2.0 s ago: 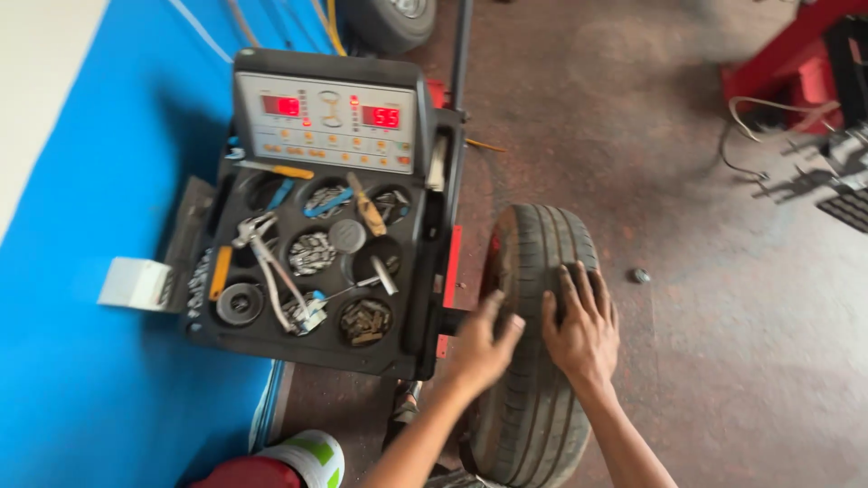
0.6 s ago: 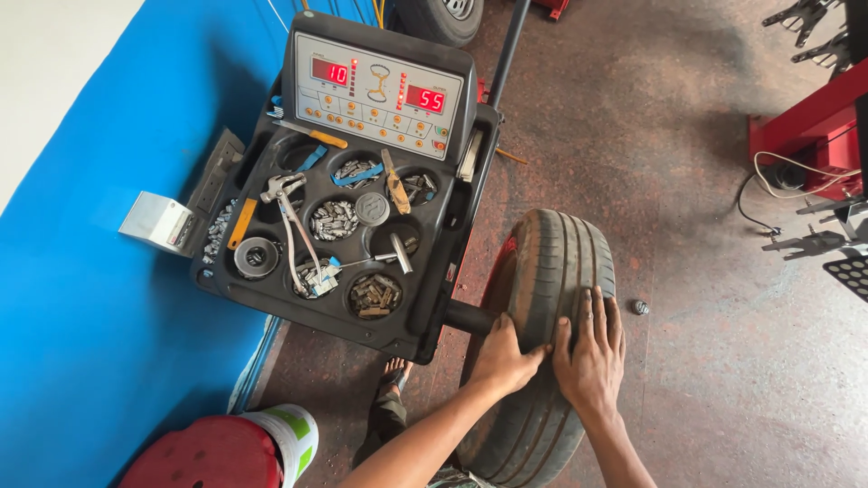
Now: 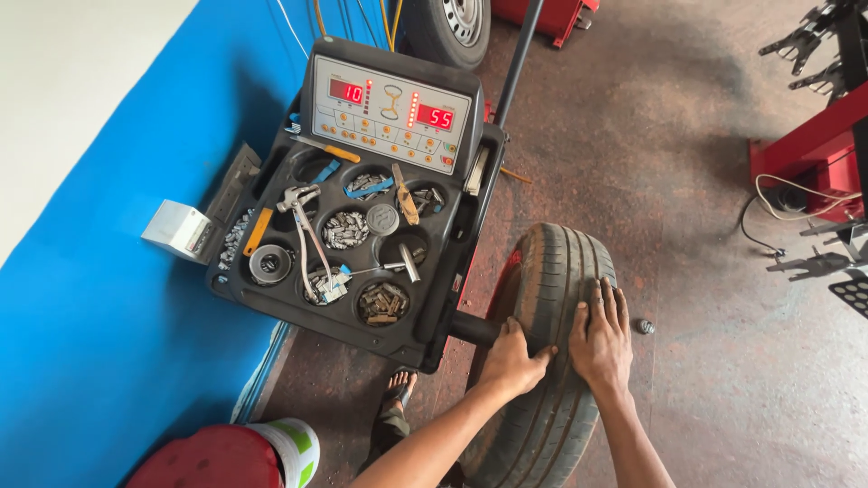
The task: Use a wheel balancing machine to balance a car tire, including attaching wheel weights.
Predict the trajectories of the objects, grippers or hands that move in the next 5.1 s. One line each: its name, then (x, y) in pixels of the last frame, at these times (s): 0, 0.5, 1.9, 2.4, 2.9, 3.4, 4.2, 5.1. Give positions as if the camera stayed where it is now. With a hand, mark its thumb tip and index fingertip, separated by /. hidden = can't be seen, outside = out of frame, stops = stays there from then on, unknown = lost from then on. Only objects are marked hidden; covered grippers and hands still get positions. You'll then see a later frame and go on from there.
car tire on steel rim: (540, 359) (540, 360) (539, 361) (540, 362) (540, 360) (534, 353) (529, 328) (529, 328)
metal wheel weight pliers: (305, 230) (305, 230) (305, 230) (305, 230) (305, 230) (305, 230) (298, 221) (407, 259)
left hand: (554, 350)/(506, 315) (554, 351)/(507, 316) (553, 354)/(507, 309) (552, 357)/(507, 310) (553, 354)/(507, 309) (464, 347)/(453, 318) (299, 207)/(284, 211) (325, 173)/(330, 170)
right hand: (583, 305)/(600, 283) (583, 307)/(599, 285) (582, 308)/(599, 285) (581, 311)/(598, 287) (582, 308)/(599, 284) (558, 291)/(580, 268) (300, 269)/(317, 242) (379, 271)/(385, 278)

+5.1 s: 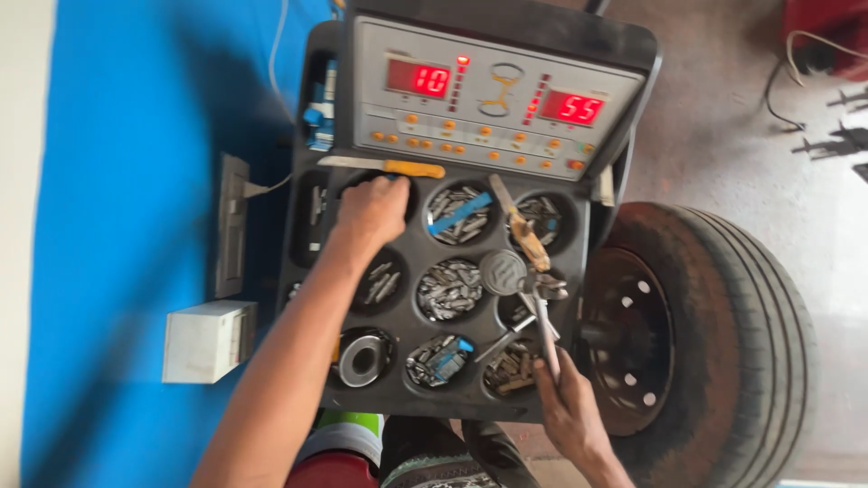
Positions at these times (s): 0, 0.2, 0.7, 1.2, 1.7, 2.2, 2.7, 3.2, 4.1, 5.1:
metal wheel weight pliers: (542, 319) (530, 331) (560, 341) (599, 359) (606, 374) (610, 384) (600, 386) (581, 379) (574, 394) (573, 379)
small gray wheel weight: hidden hidden (495, 285) (599, 381) (626, 413) (639, 431) (639, 452) (609, 430) (603, 437) (615, 455)
left hand: (393, 209)/(397, 199) (390, 216)/(393, 202) (471, 280)/(474, 266) (587, 385)/(585, 372) (615, 414)/(612, 408) (627, 433)/(626, 427) (622, 456)/(624, 446) (592, 432)/(594, 425) (587, 444)/(588, 420) (594, 458)/(601, 441)
right hand: (538, 367)/(538, 365) (527, 382)/(526, 378) (530, 420)/(545, 376) (582, 441)/(588, 403) (596, 460)/(602, 423) (605, 475)/(611, 437) (591, 471)/(577, 445) (557, 447)/(545, 446) (568, 484)/(554, 454) (551, 468)/(538, 436)

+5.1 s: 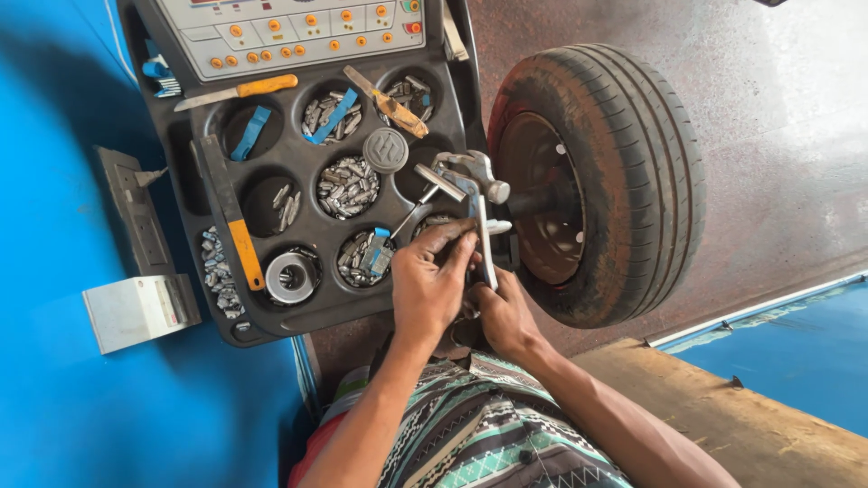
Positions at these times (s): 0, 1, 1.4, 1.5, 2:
metal wheel weight pliers: (480, 217) (467, 226) (574, 192) (627, 171) (643, 149)
small gray wheel weight: (491, 228) (473, 230) (447, 242) (456, 239) (542, 216)
left hand: (473, 237)/(478, 223) (464, 235)/(463, 236) (440, 240)/(442, 234) (450, 240)/(456, 234) (534, 216)/(538, 215)
right hand: (476, 290)/(464, 275) (480, 293)/(466, 277) (569, 241)/(582, 215) (622, 212)/(640, 193) (650, 196)/(675, 165)

